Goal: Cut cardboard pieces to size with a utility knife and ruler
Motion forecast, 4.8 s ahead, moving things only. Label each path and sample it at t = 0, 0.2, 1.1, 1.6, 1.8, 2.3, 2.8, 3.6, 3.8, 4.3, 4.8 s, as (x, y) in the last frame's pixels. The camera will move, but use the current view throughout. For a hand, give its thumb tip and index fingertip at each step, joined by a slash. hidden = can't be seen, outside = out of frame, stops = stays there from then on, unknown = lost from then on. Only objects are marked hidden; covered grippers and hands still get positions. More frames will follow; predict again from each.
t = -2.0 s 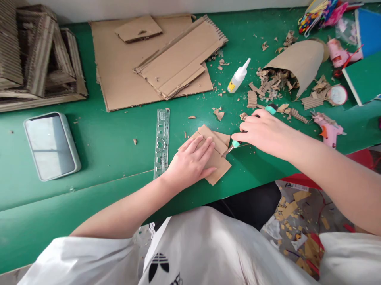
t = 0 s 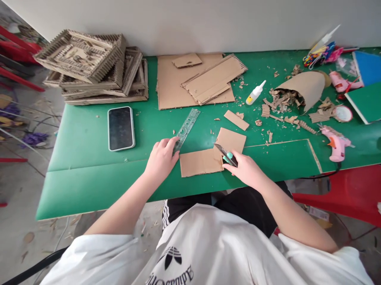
green and black utility knife: (230, 159) (226, 162) (236, 158) (224, 167) (224, 167) (225, 168) (224, 169) (249, 177) (271, 175) (268, 181) (227, 179)
clear plastic stencil ruler: (185, 131) (187, 132) (206, 154) (199, 157) (197, 161) (200, 161) stops
left hand: (176, 150)/(179, 139) (175, 150)/(178, 131) (210, 177)/(211, 163) (218, 183)/(203, 158) (206, 185)/(202, 156) (206, 193)/(203, 158) (208, 189)/(204, 157) stops
right hand: (224, 164)/(228, 163) (222, 169)/(221, 165) (226, 164)/(227, 159) (217, 172)/(221, 170) (216, 172)/(221, 170) (217, 174)/(218, 169) (217, 173)/(217, 168) (248, 155)/(233, 152) (253, 153)/(242, 145) (263, 176)/(245, 165) (214, 169)/(215, 159)

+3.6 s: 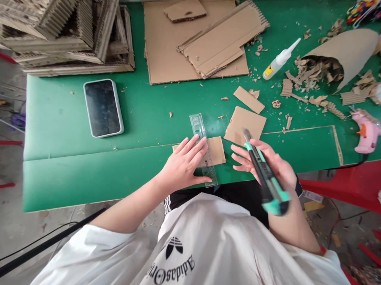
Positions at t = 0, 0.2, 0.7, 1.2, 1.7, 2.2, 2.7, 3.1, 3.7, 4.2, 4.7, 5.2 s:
green and black utility knife: (263, 172) (293, 172) (299, 184) (236, 175) (228, 178) (222, 181) (220, 183) (221, 184) (222, 189) (230, 185) (224, 182) (224, 188)
right hand: (264, 146)/(244, 140) (272, 143)/(256, 133) (294, 178)/(262, 158) (220, 161)/(223, 149) (214, 162)/(212, 156) (212, 165)/(210, 157) (212, 167)/(209, 159) (212, 169)/(209, 160) (213, 172)/(211, 163) (216, 170)/(219, 159) (210, 165)/(211, 158) (211, 173)/(209, 167)

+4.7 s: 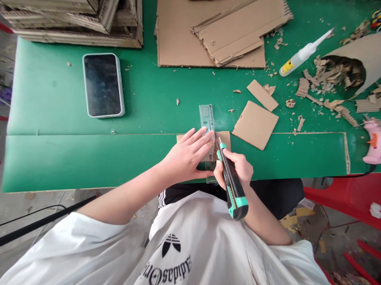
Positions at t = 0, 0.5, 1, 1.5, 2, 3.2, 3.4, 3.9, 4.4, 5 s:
green and black utility knife: (231, 179) (229, 186) (231, 207) (245, 193) (229, 178) (241, 184) (234, 178) (231, 177) (223, 180) (224, 188)
right hand: (216, 160)/(218, 152) (216, 168)/(214, 162) (220, 187)/(217, 179) (228, 174)/(236, 163) (215, 160)/(213, 153) (225, 166)/(230, 156) (221, 159)/(220, 151) (217, 157)/(216, 152) (215, 164)/(212, 156) (214, 170)/(216, 161)

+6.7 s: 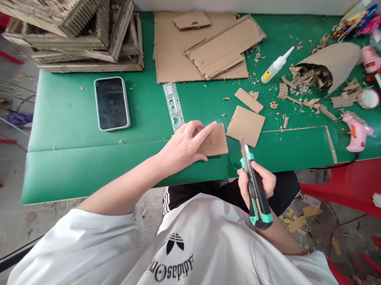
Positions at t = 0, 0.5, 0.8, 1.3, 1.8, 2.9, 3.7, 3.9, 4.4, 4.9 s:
green and black utility knife: (255, 187) (277, 165) (272, 155) (293, 151) (303, 149) (302, 167) (306, 175) (300, 179) outside outside
clear plastic stencil ruler: (176, 117) (161, 117) (163, 119) stops
rectangular cardboard piece: (204, 142) (217, 127) (232, 140) (242, 152) (245, 140) (251, 143) (253, 143) (246, 144) (236, 154) (231, 155)
left hand: (208, 156)/(215, 124) (216, 125)/(214, 123) (233, 143)/(229, 138) (246, 163)/(240, 156) (251, 145)/(234, 142) (242, 154)/(241, 119) (252, 149)/(237, 138) (246, 144)/(242, 136) (246, 158)/(239, 154) (243, 158)/(236, 156)
right hand: (237, 171)/(252, 163) (261, 153)/(279, 143) (242, 144)/(268, 136) (260, 143)/(275, 126) (271, 133)/(305, 121) (256, 150)/(294, 146) (257, 157)/(304, 163) (255, 168)/(292, 159) (368, 232)/(339, 184) unknown

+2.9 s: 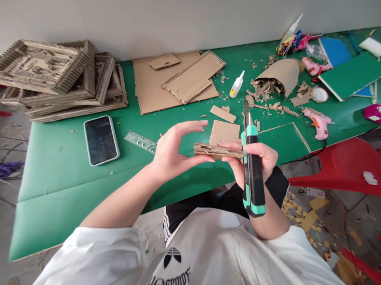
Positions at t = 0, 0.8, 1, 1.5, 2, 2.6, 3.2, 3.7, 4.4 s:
green and black utility knife: (252, 165) (256, 171) (253, 174) (308, 204) (306, 207) (304, 211) (258, 187) (246, 176) (244, 170)
rectangular cardboard piece: (218, 153) (220, 153) (214, 154) (207, 165) (205, 166) (198, 161) (195, 166) (201, 164) (205, 164)
left hand: (214, 163)/(204, 136) (218, 158)/(209, 151) (211, 155)/(210, 148) (211, 167)/(209, 164) (210, 167)/(208, 167) (202, 155)/(199, 156) (211, 160)/(193, 158) (209, 177)/(205, 150) (205, 186)/(208, 160)
right hand: (222, 158)/(240, 151) (225, 163)/(248, 162) (224, 173)/(241, 161) (291, 204)/(268, 173) unknown

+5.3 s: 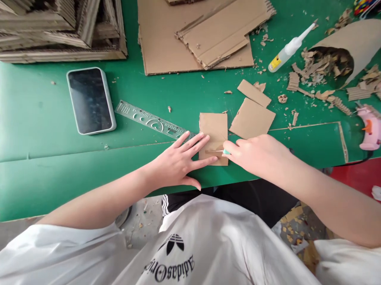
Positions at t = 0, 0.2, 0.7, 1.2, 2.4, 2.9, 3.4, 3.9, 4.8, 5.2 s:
green and black utility knife: (247, 153) (244, 151) (245, 152) (256, 153) (258, 154) (263, 155) (242, 151) (239, 153) (242, 157) (239, 156)
right hand: (232, 151)/(232, 150) (235, 148)/(229, 149) (239, 151)/(232, 151) (240, 152)/(243, 151) (246, 152)/(242, 152) (245, 152)/(249, 152) (232, 149)/(225, 149) (229, 150)/(223, 149) (228, 153)/(232, 155) (225, 152)/(228, 154)

